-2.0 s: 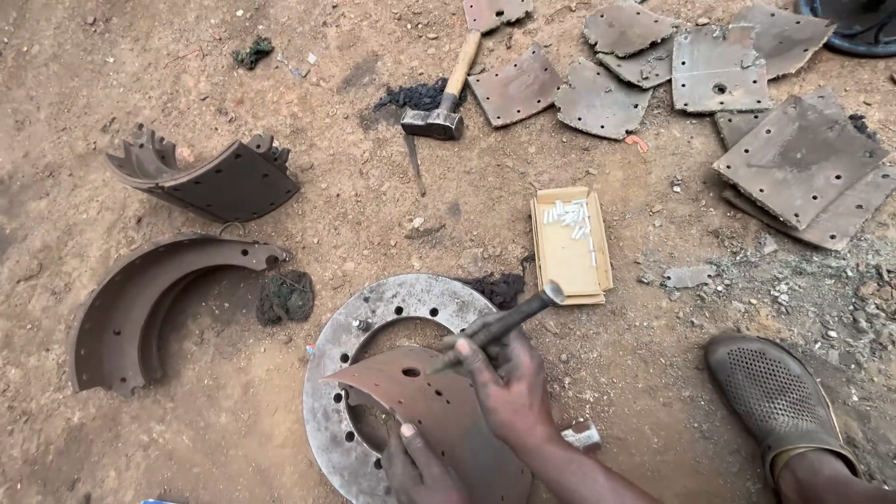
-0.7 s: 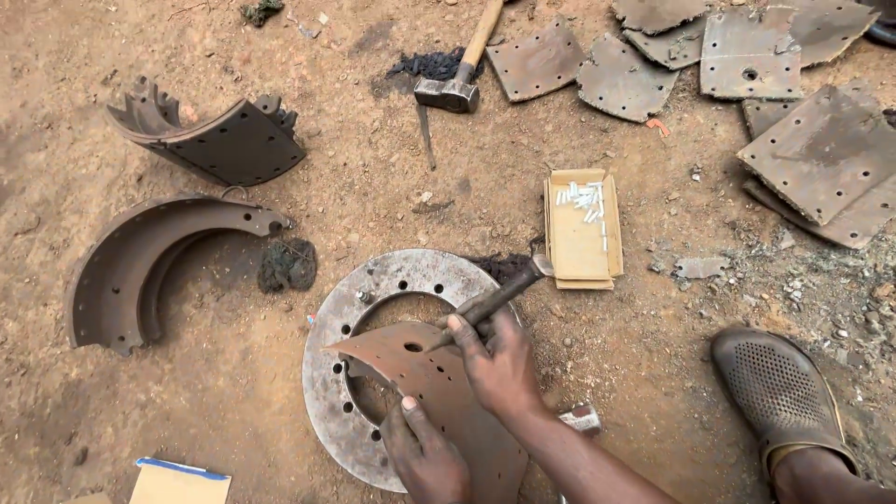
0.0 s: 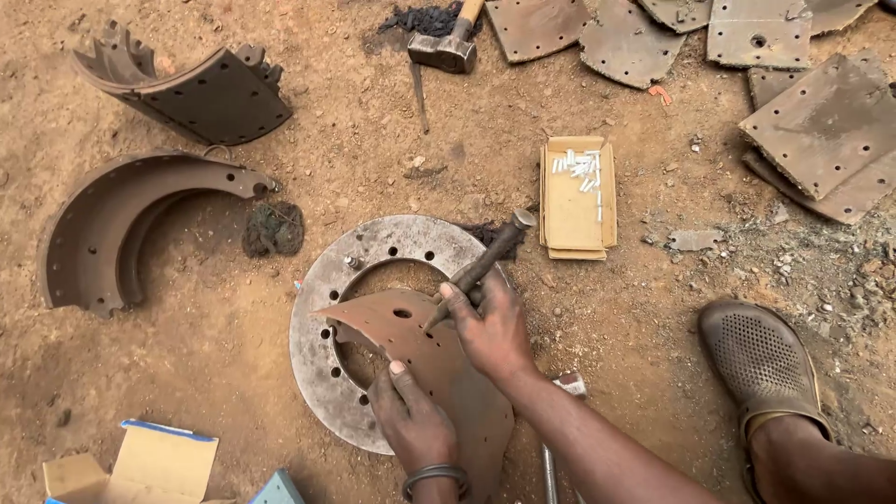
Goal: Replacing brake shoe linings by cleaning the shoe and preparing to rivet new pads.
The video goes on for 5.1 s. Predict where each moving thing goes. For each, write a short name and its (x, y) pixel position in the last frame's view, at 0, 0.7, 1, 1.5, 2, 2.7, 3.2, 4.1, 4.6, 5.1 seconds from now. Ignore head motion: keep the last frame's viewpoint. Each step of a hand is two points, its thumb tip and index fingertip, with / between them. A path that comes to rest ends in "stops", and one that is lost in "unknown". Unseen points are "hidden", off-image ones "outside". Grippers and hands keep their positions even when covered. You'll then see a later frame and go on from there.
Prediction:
steel pointed punch: (479, 270) (481, 286) (477, 290) (502, 282) (468, 260) (491, 261) (467, 268) (476, 265) (486, 254) (469, 243)
right hand: (445, 291)/(455, 289) (444, 305)/(448, 301) (443, 309)/(449, 302) (446, 292)/(453, 284) (415, 283)/(424, 279) (426, 274)/(431, 272) (418, 291)/(423, 285) (419, 287)/(423, 288) (429, 278)/(431, 278) (411, 281)/(420, 280)

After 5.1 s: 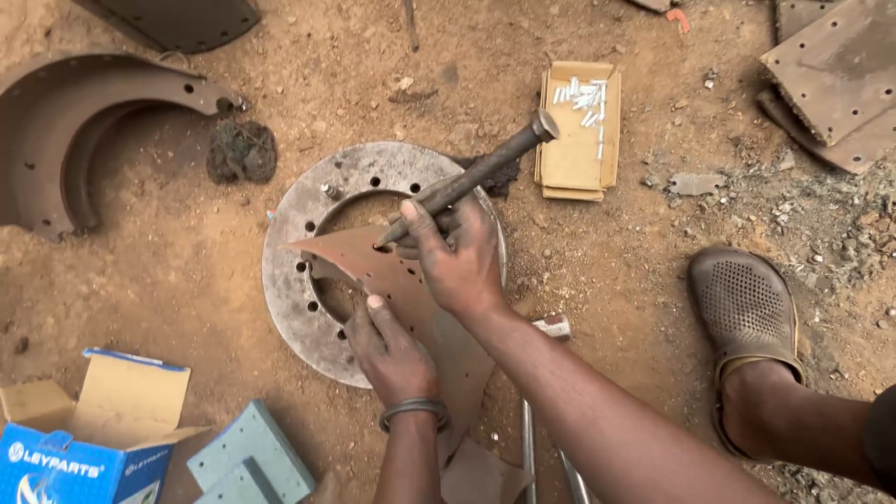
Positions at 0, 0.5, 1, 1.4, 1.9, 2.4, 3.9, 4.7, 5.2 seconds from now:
steel pointed punch: (466, 182) (447, 161) (430, 159) (429, 191) (462, 190) (525, 173) (444, 194) (462, 177) (533, 222)
right hand: (402, 222)/(411, 221) (388, 214)/(399, 215) (383, 204)/(395, 206) (394, 226)/(405, 225) (404, 223)/(410, 226) (436, 211)/(441, 209) (381, 232)/(397, 228) (402, 219)/(413, 223) (477, 244)/(483, 243)

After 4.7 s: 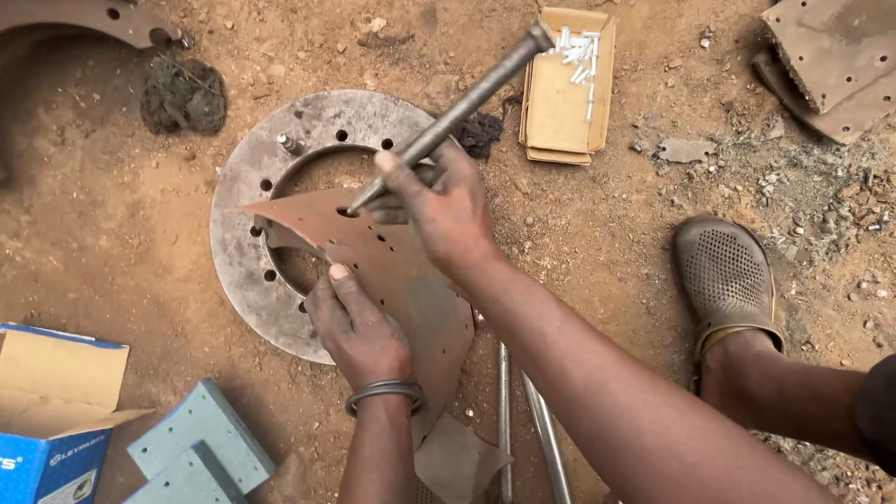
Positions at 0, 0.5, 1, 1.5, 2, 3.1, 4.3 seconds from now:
steel pointed punch: (451, 120) (528, 175) (444, 117) (452, 115) (453, 111) (399, 122) (430, 128)
left hand: (338, 272)/(347, 263) (358, 264)/(344, 263) (356, 260)/(344, 264) stops
right hand: (381, 170)/(393, 176) (466, 200)/(471, 199) (366, 167)/(383, 173) (369, 166)/(391, 168) (368, 171)/(384, 174) (366, 171)/(382, 171) (372, 179)/(388, 184)

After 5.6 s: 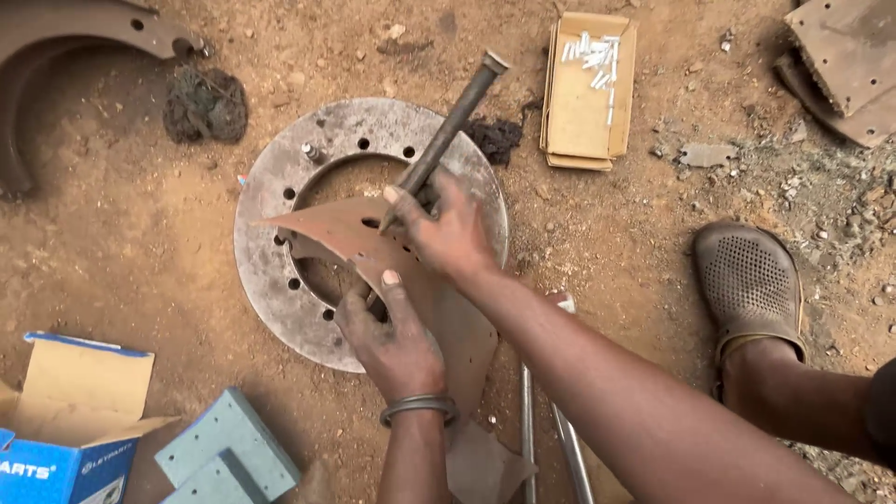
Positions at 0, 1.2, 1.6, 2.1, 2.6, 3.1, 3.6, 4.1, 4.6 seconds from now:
rusty curved brake shoe: (426, 294) (426, 308) (428, 301) (423, 301) (422, 305) (413, 297) (421, 316) (335, 283) (318, 293)
steel pointed punch: (442, 143) (558, 193) (477, 199) (461, 199) (504, 186) (536, 213) (541, 255) stops
left hand: (390, 285)/(377, 283) (334, 318)/(362, 292) (347, 311)/(373, 295) (343, 311)/(365, 290) (345, 317)/(366, 295) (338, 295)/(358, 277) (380, 306)/(394, 325) (252, 307)/(290, 319) (276, 298)/(198, 269)
right hand: (396, 196)/(409, 198) (468, 227)/(473, 222) (426, 239)/(431, 237) (403, 245)/(411, 251) (418, 241)/(427, 239) (549, 257)/(559, 258) (466, 280)/(482, 276) (417, 267)/(418, 265) (382, 253)/(408, 230)

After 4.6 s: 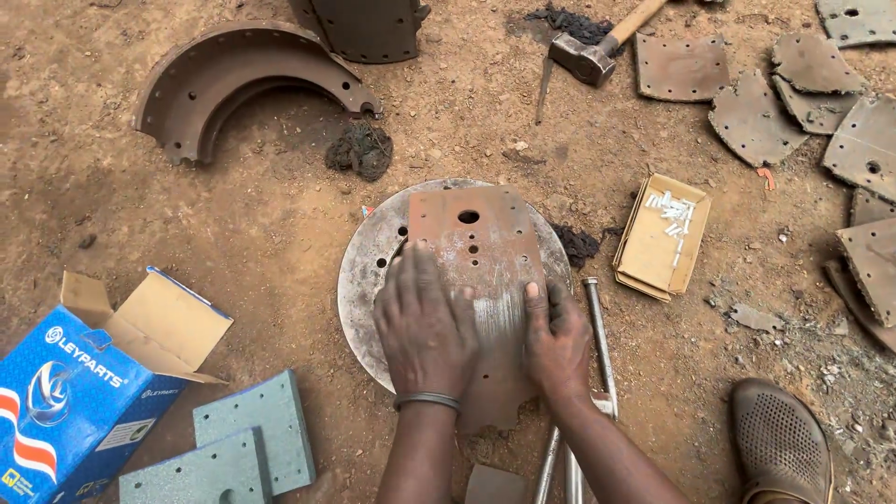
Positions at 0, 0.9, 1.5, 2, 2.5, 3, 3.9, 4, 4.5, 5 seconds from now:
rusty curved brake shoe: (476, 297) (513, 357) (513, 357) (477, 322) (476, 306) (475, 292) (462, 295) (458, 287) (452, 292) (457, 304)
steel pointed punch: (602, 346) (602, 346) (621, 362) (629, 326) (484, 173) (434, 189) (445, 209) (390, 183) (441, 206) (622, 313)
left hand: (462, 285)/(416, 248) (433, 292)/(392, 295) outside/(103, 441) (447, 420)/(439, 382) unknown
right hand: (530, 285)/(540, 279) (685, 272)/(694, 241) (617, 375)/(637, 360) (630, 313)/(627, 310) (465, 199)/(480, 174) (448, 206)/(461, 186) (445, 236)/(459, 219) (466, 197)/(489, 179) (443, 239)/(453, 224) (628, 322)/(633, 316)

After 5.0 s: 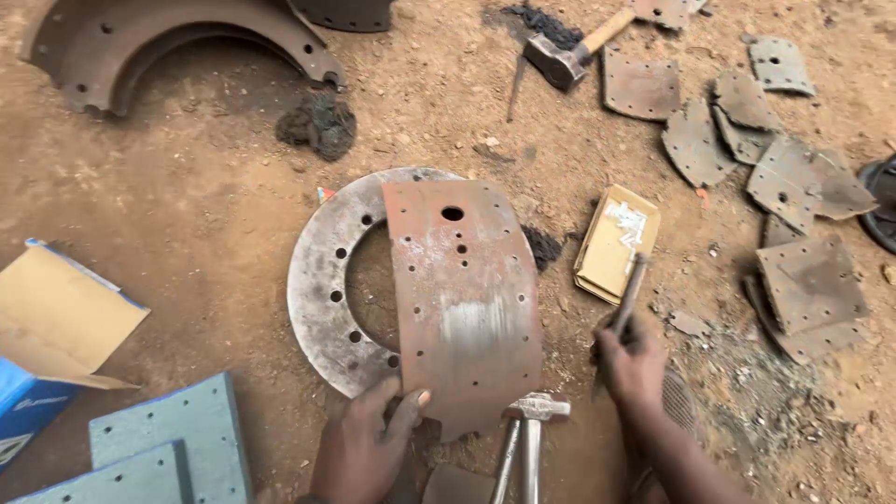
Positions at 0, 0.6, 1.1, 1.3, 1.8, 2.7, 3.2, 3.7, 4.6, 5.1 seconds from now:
rusty curved brake shoe: (465, 301) (447, 310) stops
steel pointed punch: (622, 319) (559, 416) stops
blue-green brake lining pad: (176, 427) (176, 427) (176, 427) (176, 427) (176, 427) (112, 452) (312, 431) (489, 341) (464, 330) (464, 330)
blue-green brake lining pad with large hole: (112, 479) (112, 479) (161, 497) outside outside outside hidden hidden hidden hidden
left hand: (430, 398)/(416, 395) (401, 501)/(389, 491) outside outside outside (93, 491)/(65, 473) unknown
right hand: (604, 330)/(607, 325) (606, 301)/(625, 292) (589, 314)/(596, 298) (557, 365)/(571, 341) (566, 353)/(581, 336) (559, 312)/(570, 299) (423, 391)/(411, 380) (473, 261)/(480, 255) (631, 247)/(646, 237) (606, 250)/(608, 245)

